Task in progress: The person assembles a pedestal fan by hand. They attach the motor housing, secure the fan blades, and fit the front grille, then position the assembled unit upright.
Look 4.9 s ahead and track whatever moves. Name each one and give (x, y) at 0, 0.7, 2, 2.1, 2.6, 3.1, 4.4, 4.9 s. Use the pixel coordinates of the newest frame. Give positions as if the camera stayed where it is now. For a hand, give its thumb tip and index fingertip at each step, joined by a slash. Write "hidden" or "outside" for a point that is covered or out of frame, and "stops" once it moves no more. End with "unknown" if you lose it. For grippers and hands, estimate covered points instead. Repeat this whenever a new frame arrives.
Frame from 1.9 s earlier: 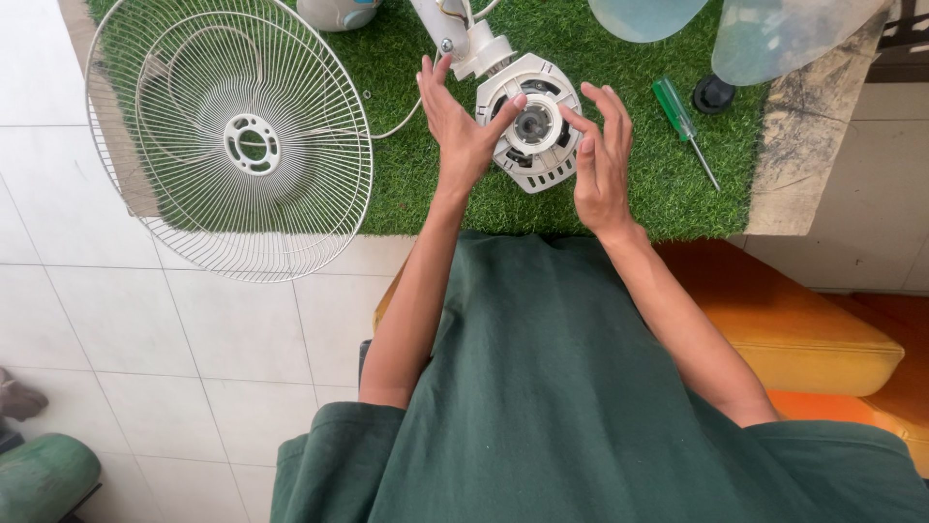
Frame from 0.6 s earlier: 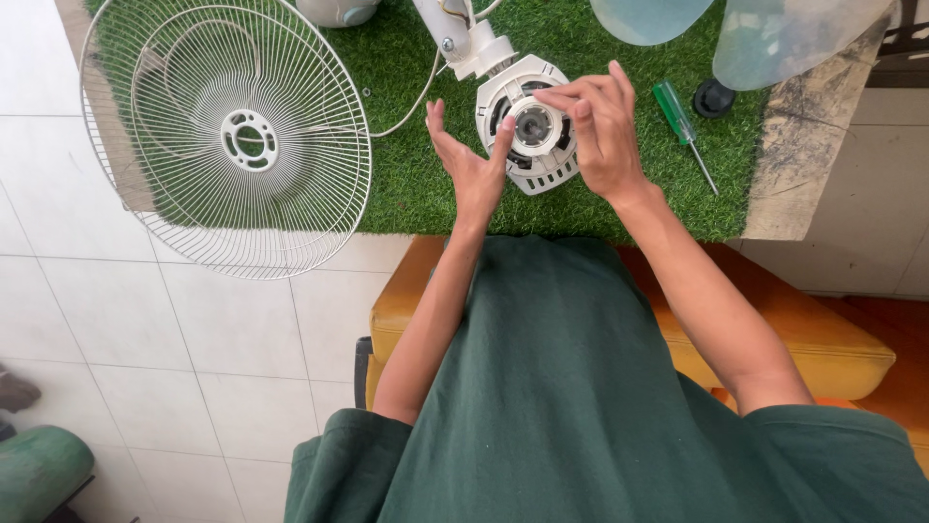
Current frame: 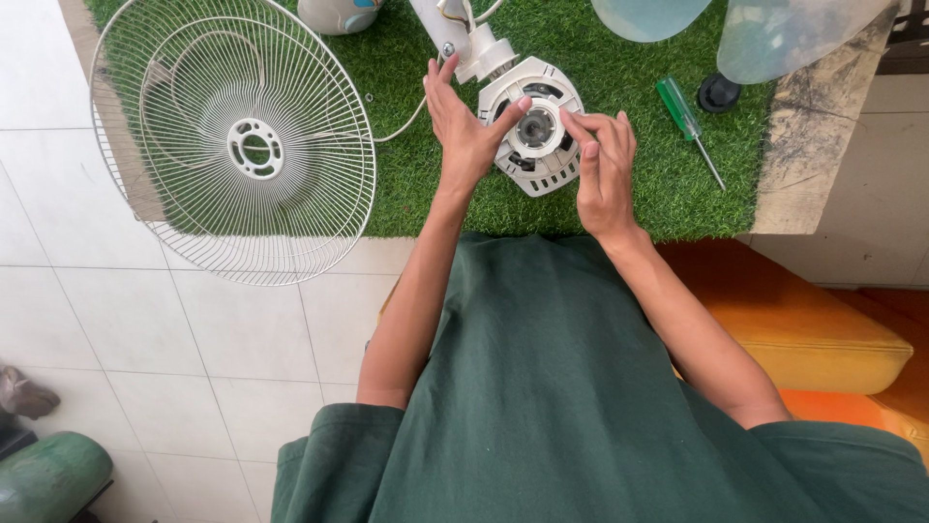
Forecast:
left hand: (529, 105)/(449, 57) (517, 142)/(453, 119) (538, 98)/(462, 48) (533, 97)/(451, 54) (517, 143)/(449, 119) (508, 128)/(434, 99) (528, 142)/(456, 115) (513, 119)/(436, 89)
right hand: (593, 143)/(561, 113) (533, 99)/(500, 100) (584, 161)/(565, 118) (591, 152)/(565, 120) (542, 100)/(507, 104) (565, 109)/(523, 99) (549, 106)/(514, 112) (569, 101)/(528, 95)

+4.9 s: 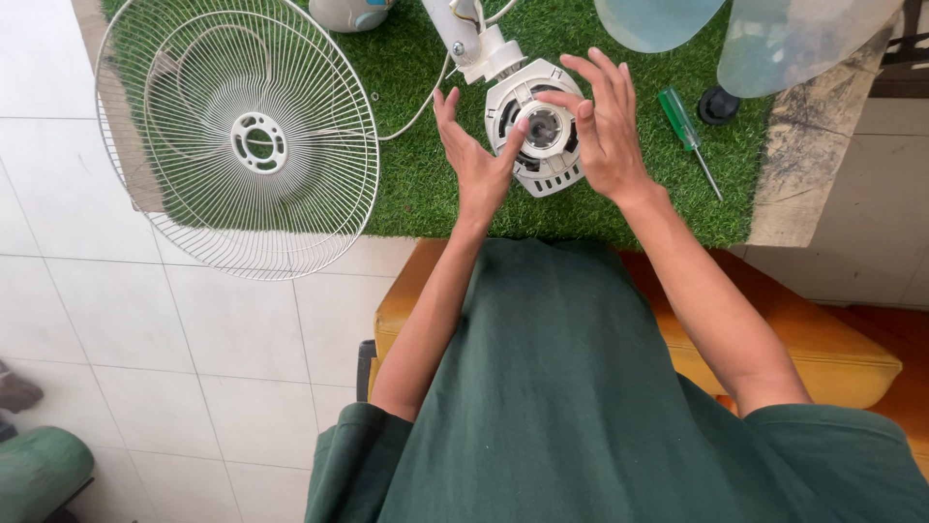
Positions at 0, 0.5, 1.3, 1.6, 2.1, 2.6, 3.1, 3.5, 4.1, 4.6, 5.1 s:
left hand: (525, 125)/(450, 91) (537, 108)/(460, 56) (545, 113)/(470, 66) (537, 150)/(475, 122) (518, 137)/(455, 110) (519, 127)/(454, 100) (527, 105)/(463, 76) (535, 152)/(475, 126) (529, 143)/(462, 118) (526, 129)/(458, 101) (530, 115)/(460, 86)
right hand: (584, 109)/(542, 101) (595, 137)/(562, 104) (600, 150)/(576, 116) (543, 104)/(535, 87) (543, 114)/(548, 105) (553, 121)/(559, 112) (565, 135)/(570, 126) (555, 102)/(542, 93) (584, 92)/(537, 105) (593, 103)/(545, 99) (600, 126)/(562, 100)

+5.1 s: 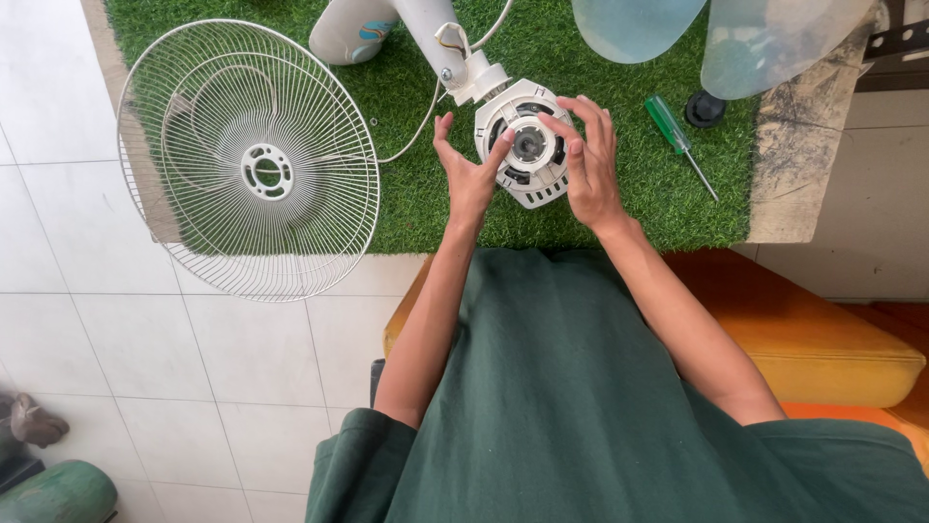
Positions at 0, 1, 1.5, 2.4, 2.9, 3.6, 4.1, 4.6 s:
left hand: (512, 137)/(446, 114) (519, 164)/(464, 151) (515, 160)/(453, 147) (511, 147)/(449, 133) (515, 136)/(450, 124) (552, 179)/(499, 137) (534, 188)/(516, 131) (537, 185)/(532, 133)
right hand: (577, 143)/(541, 120) (546, 124)/(509, 125) (549, 122)/(513, 132) (575, 133)/(531, 125) (583, 151)/(544, 130) (531, 136)/(520, 124) (542, 145)/(538, 131) (548, 160)/(555, 142)

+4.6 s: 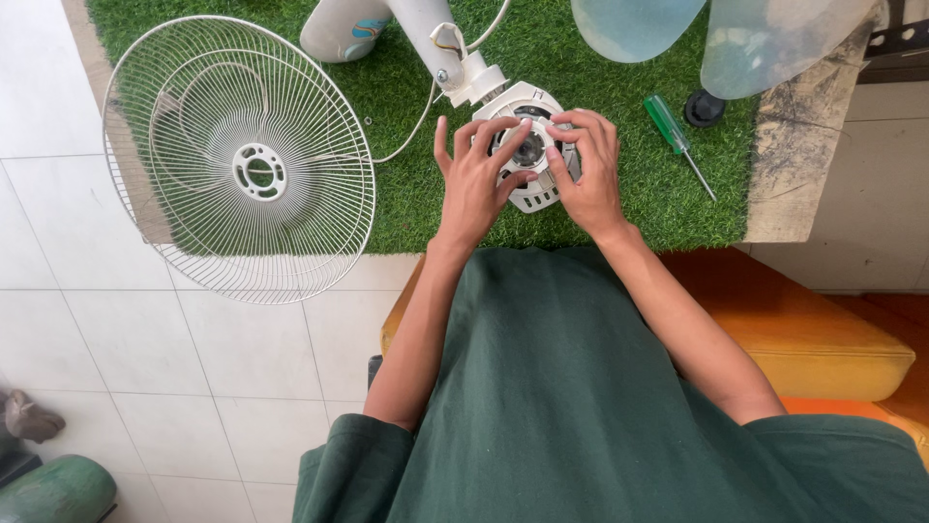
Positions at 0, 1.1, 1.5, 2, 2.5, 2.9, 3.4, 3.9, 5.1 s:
left hand: (534, 178)/(530, 124) (533, 173)/(520, 121) (530, 176)/(529, 117) (552, 176)/(501, 116) (535, 177)/(508, 118) (524, 181)/(520, 115) (511, 159)/(482, 105) (501, 151)/(458, 124) (525, 111)/(464, 81)
right hand: (546, 152)/(553, 133) (539, 154)/(542, 117) (538, 164)/(549, 123) (559, 156)/(551, 109) (555, 146)/(532, 118) (548, 173)/(547, 125) (559, 180)/(563, 147) (563, 126)/(526, 115) (578, 188)/(559, 151)

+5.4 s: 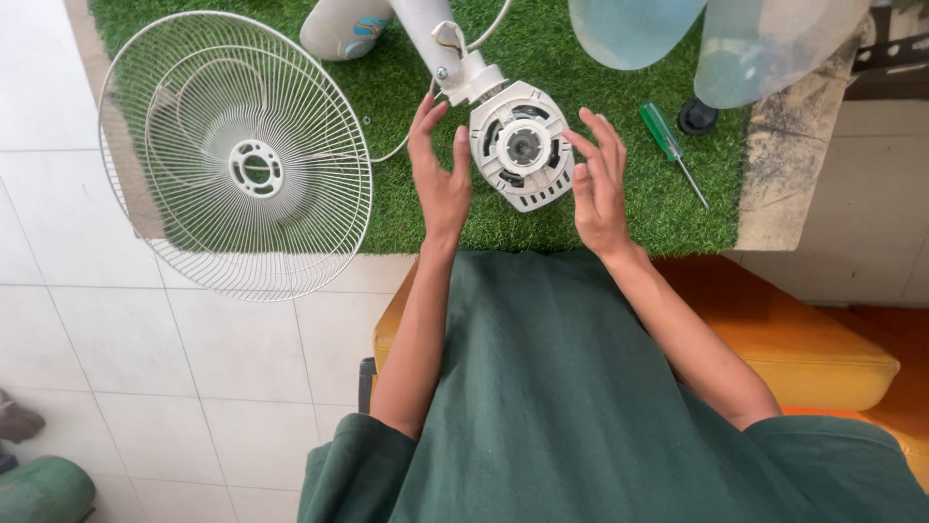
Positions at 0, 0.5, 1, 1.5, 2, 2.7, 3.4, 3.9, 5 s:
white wire fan grille: (254, 169) (254, 169) (254, 169) (275, 168) (257, 169) (324, 118) (500, 113) (505, 128) (502, 140)
left hand: (465, 133)/(442, 106) (334, 229)/(313, 218) (226, 279)/(185, 302) (205, 295)/(193, 295) (176, 314)/(165, 305) (164, 297)/(153, 276) (289, 225)/(279, 197) (300, 226)/(293, 198) (315, 227)/(309, 203)
right hand: (578, 167)/(562, 134) (382, 221)/(364, 201) (339, 178)/(348, 134) (357, 168)/(351, 133) (351, 171)/(346, 130) (467, 186)/(474, 132) (658, 243)/(690, 197) (663, 255)/(695, 211) (654, 246)/(680, 206)

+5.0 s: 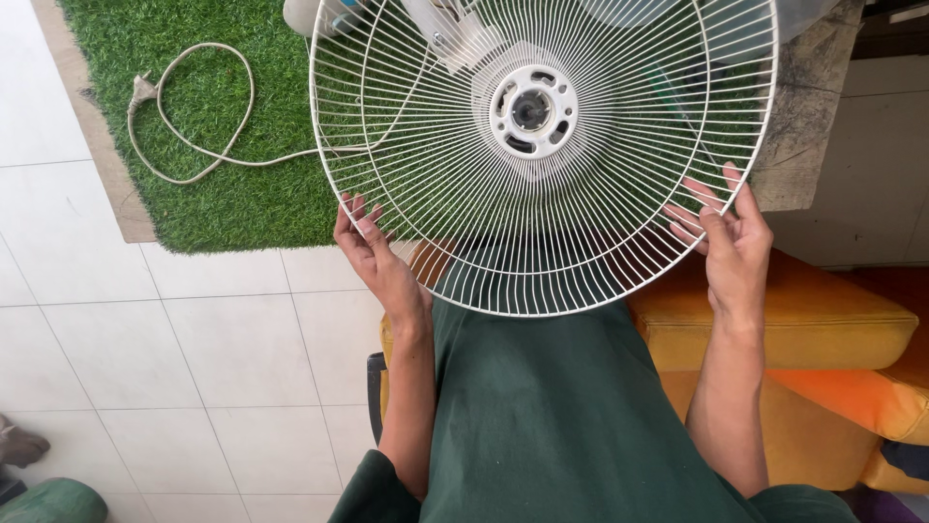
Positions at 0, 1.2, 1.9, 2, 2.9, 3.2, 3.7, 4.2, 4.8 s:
white wire fan grille: (531, 112) (543, 114) (558, 88) stops
black blade cap nut: hidden hidden hidden hidden (797, 90) (767, 68) (641, 47) (608, 38) (521, 64)
translucent blue fan blade: (711, 17) (711, 17) (711, 17) (711, 17) (711, 17) (711, 17) (711, 17) outside outside
left hand: (361, 222)/(349, 199) (396, 226)/(373, 206) (798, 110)/(819, 77) (795, 106)/(813, 76) (810, 134)/(858, 42) (790, 115)/(804, 15) (677, 62)/(642, 6) (655, 40)/outside (545, 56)/(511, 27)
right hand: (707, 204)/(730, 160) (740, 157)/(742, 137) (708, 77)/(741, 53) (709, 79)/(740, 57) (837, 94)/(856, 57) (838, 63)/(828, 27) outside outside outside

